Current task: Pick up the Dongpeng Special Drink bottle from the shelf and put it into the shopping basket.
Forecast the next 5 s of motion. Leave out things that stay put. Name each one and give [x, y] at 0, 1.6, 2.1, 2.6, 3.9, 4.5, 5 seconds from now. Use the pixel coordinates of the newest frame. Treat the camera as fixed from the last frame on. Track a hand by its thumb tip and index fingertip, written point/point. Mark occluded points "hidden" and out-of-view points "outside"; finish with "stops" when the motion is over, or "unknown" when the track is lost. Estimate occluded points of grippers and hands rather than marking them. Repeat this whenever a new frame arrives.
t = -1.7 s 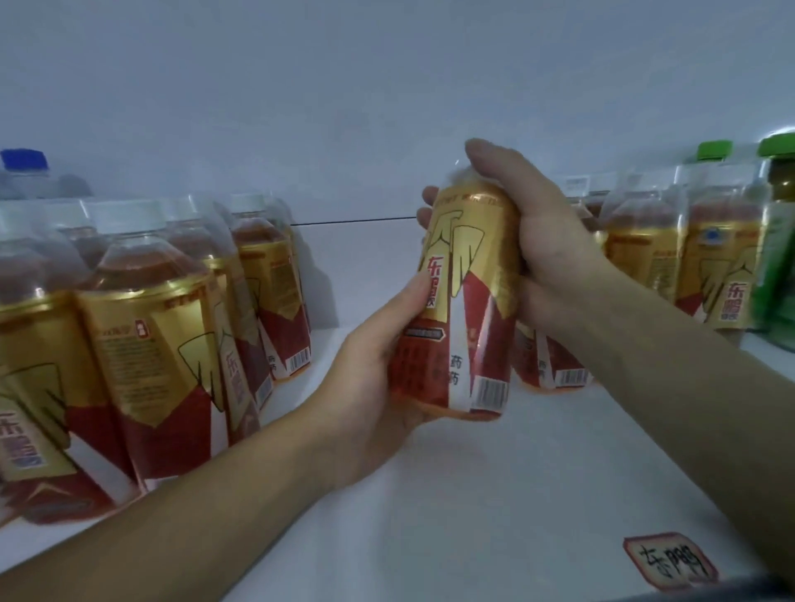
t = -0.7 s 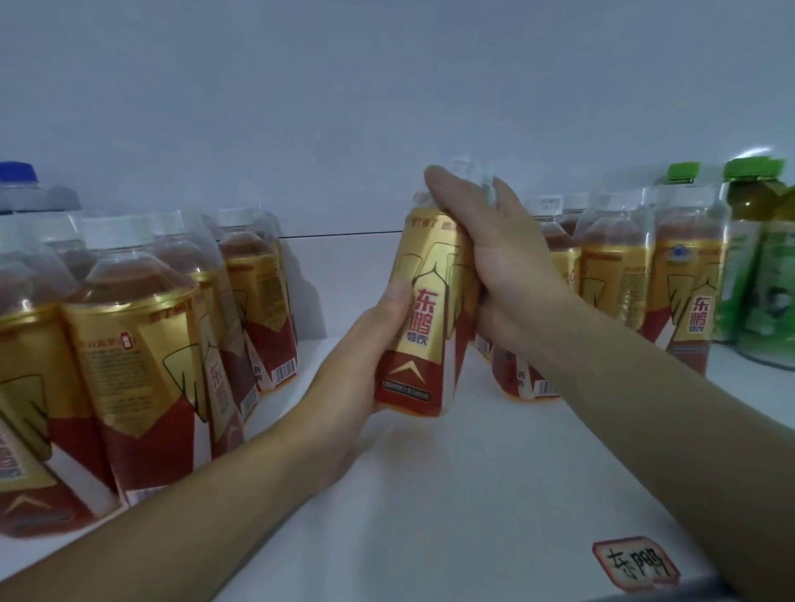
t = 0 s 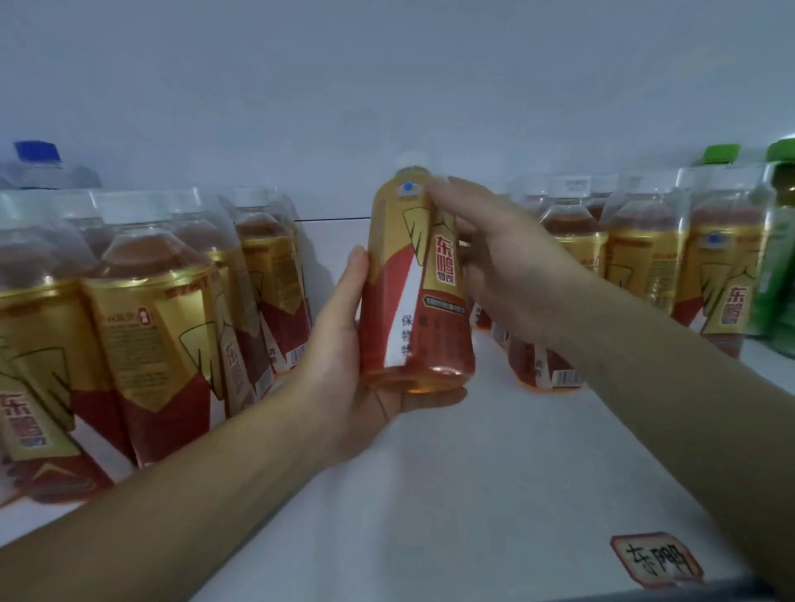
gold and red Dongpeng bottle with clear cap cover: [416, 281] [432, 274] [424, 260] [401, 295] [327, 271] [324, 259] [324, 259]
gold and red Dongpeng bottle with bare white cap: [559, 292] [559, 292] [559, 292] [559, 292] [559, 292] [559, 292] [540, 296]
right hand: [415, 185]/[416, 196] [431, 168]/[394, 196] unknown

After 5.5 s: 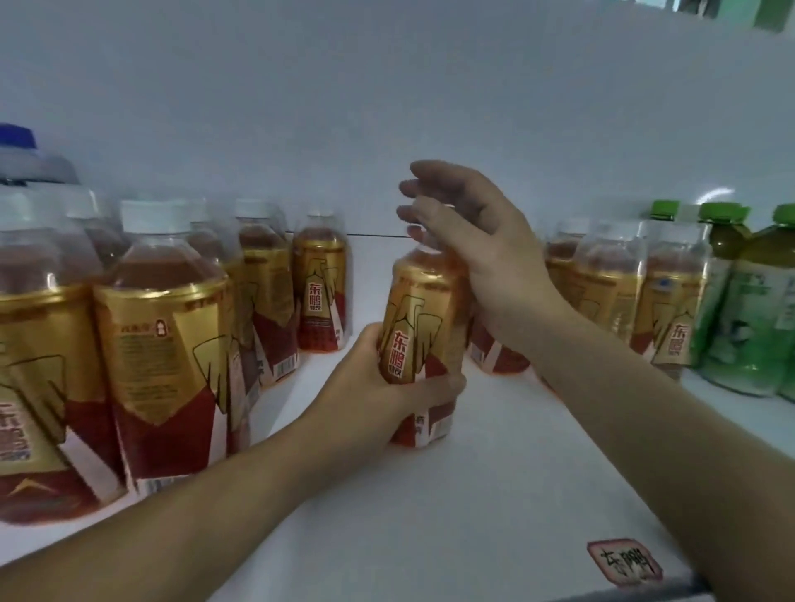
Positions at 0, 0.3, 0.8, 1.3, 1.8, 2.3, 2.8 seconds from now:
gold and red Dongpeng bottle with bare white cap: [424, 338] [427, 324] [454, 260] [445, 258] [441, 253] [449, 275] [435, 284]
left hand: [466, 375]/[433, 320] [462, 369]/[445, 321] [450, 313]/[443, 302] [417, 279]/[450, 303] [393, 267]/[450, 326] [391, 276]/[468, 344] [371, 272]/[448, 319]
right hand: [416, 203]/[412, 175] [396, 274]/[395, 249] [493, 181]/[450, 195] [471, 194]/[451, 201] [467, 203]/[447, 196] [454, 210]/[445, 209] [447, 211]/[438, 213]

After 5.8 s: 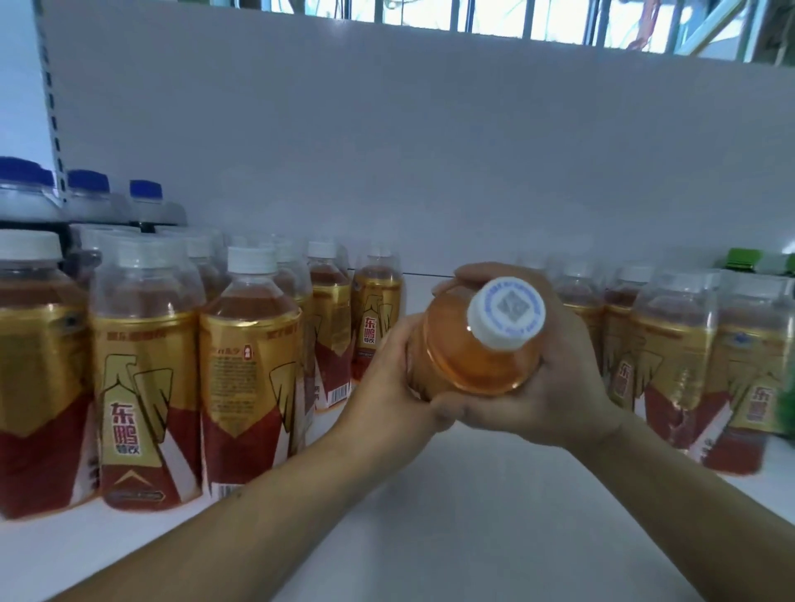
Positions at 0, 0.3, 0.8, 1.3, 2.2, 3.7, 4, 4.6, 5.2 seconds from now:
gold and red Dongpeng bottle with bare white cap: [478, 341] [474, 370] [464, 375] [385, 338] [392, 327] stops
gold and red Dongpeng bottle with clear cap cover: [576, 317] [576, 317] [576, 317] [576, 317] [576, 317] [507, 372] [520, 365] [532, 344] [535, 344]
left hand: [468, 401]/[455, 325] [468, 408]/[452, 309] [322, 357]/[331, 351] [310, 346]/[326, 357] [379, 365]/[380, 355] [532, 390]/[488, 332] [534, 416]/[498, 357] [525, 368]/[504, 350] [481, 344]/[539, 366]
right hand: [437, 387]/[451, 267] [436, 321]/[452, 296] [454, 419]/[465, 351] [382, 374]/[387, 339] [446, 323]/[466, 287] [496, 272]/[507, 265] [535, 245]/[511, 266] [590, 228]/[546, 255] [580, 238]/[526, 261]

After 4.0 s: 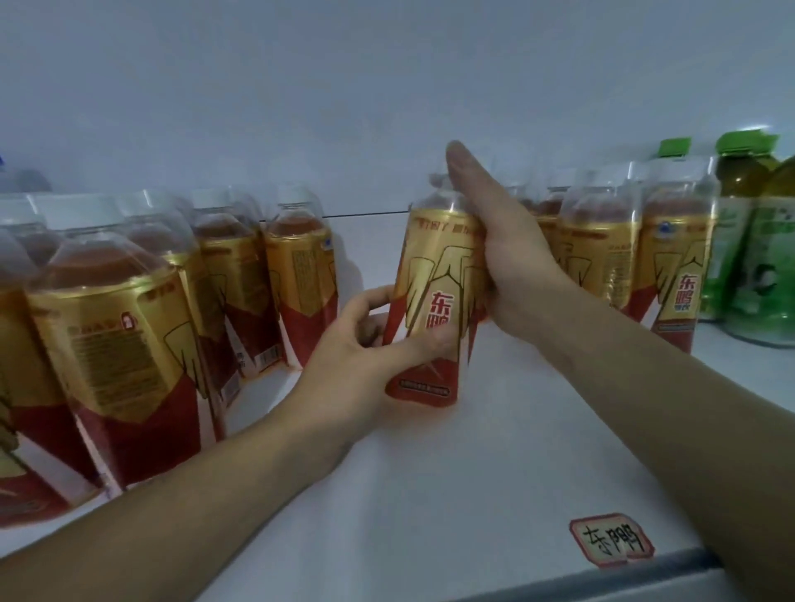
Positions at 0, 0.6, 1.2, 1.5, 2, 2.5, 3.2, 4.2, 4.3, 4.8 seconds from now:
gold and red Dongpeng bottle with clear cap cover: [437, 292] [440, 265] [442, 265] [444, 262] [432, 261] [416, 259] [427, 268] [416, 288] [425, 266] [428, 277]
left hand: [452, 342]/[419, 289] [430, 293]/[419, 279] [383, 274]/[455, 289] [435, 297]/[436, 283] [408, 277]/[441, 295] [390, 276]/[431, 286] [404, 258]/[436, 276] [359, 254]/[457, 288] [348, 244]/[459, 278] [481, 320]/[459, 308]
right hand: [431, 150]/[428, 186] [489, 119]/[449, 161] [479, 133]/[428, 172] [461, 131]/[431, 170] [443, 144]/[417, 182] [435, 160]/[421, 177] [418, 168]/[424, 175] [409, 185]/[398, 231] [433, 182]/[392, 238] [411, 181]/[407, 192]

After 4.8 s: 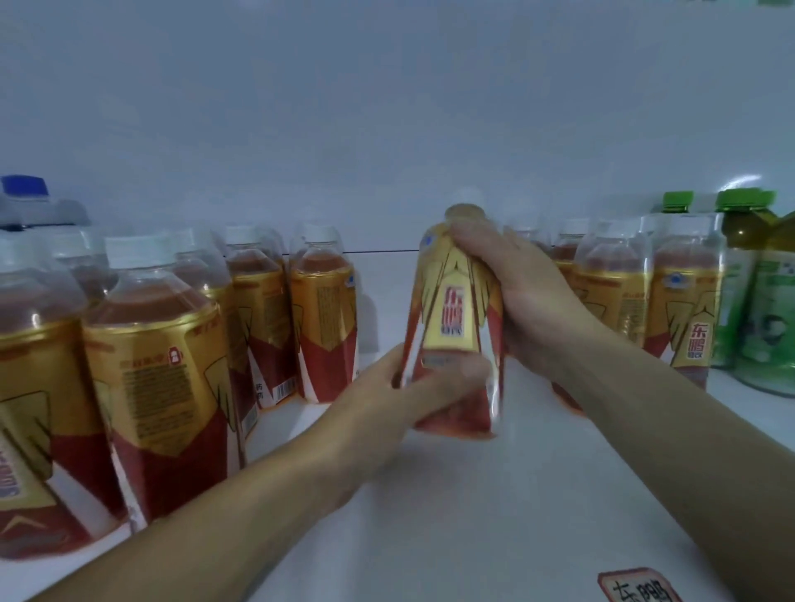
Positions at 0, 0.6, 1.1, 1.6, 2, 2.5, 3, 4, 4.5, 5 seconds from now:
gold and red Dongpeng bottle with clear cap cover: [456, 320] [432, 309] [397, 360] [410, 357] [284, 345] [283, 327] stops
gold and red Dongpeng bottle with clear cap cover: hidden [473, 275] [473, 275] [473, 275] [473, 275] [473, 275] [484, 286] [534, 351] [573, 360] [593, 371]
left hand: [511, 366]/[483, 351] [433, 398]/[435, 325] [345, 342]/[356, 336] [248, 315]/[270, 310] [242, 326]/[260, 323] [257, 348]/[273, 339] [461, 334]/[459, 317] [508, 359]/[492, 326] [508, 369]/[481, 325] [550, 421]/[494, 320]
right hand: [440, 230]/[432, 237] [396, 337]/[411, 223] [364, 304]/[372, 280] [398, 410]/[417, 325] [266, 395]/[296, 310] [318, 380]/[317, 315] [450, 248]/[461, 188] [464, 257]/[469, 230] [500, 245]/[492, 260] [494, 247]/[490, 260]

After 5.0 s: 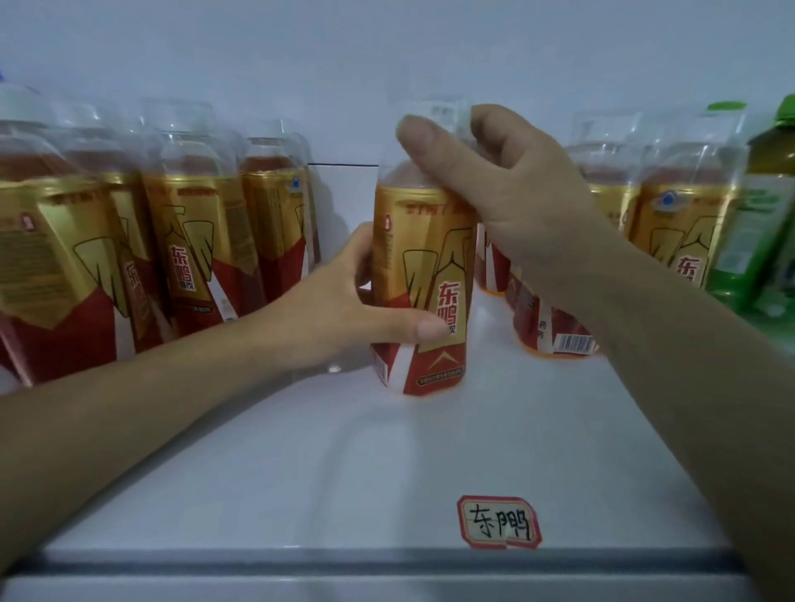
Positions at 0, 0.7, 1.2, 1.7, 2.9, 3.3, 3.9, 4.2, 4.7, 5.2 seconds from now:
gold and red Dongpeng bottle with clear cap cover: [424, 252] [433, 255] [445, 251] [422, 247] [397, 171] [467, 227] [417, 243] [301, 205] outside hidden
left hand: [452, 340]/[431, 233] [432, 323]/[431, 247] [453, 337]/[438, 243] [408, 312]/[412, 252] [420, 292]/[409, 220] [396, 280]/[401, 154] [339, 229]/[394, 188] [345, 153]/[355, 104] [260, 87]/[281, 24] [148, 137]/[168, 66]
right hand: [408, 127]/[423, 155] [400, 154]/[410, 150] [396, 158]/[422, 133] [404, 154]/[426, 146] [381, 178]/[409, 129] [456, 141]/[414, 168] [430, 131]/[398, 184] [366, 197]/[371, 180] [209, 297]/[264, 238] [65, 294]/[118, 230]

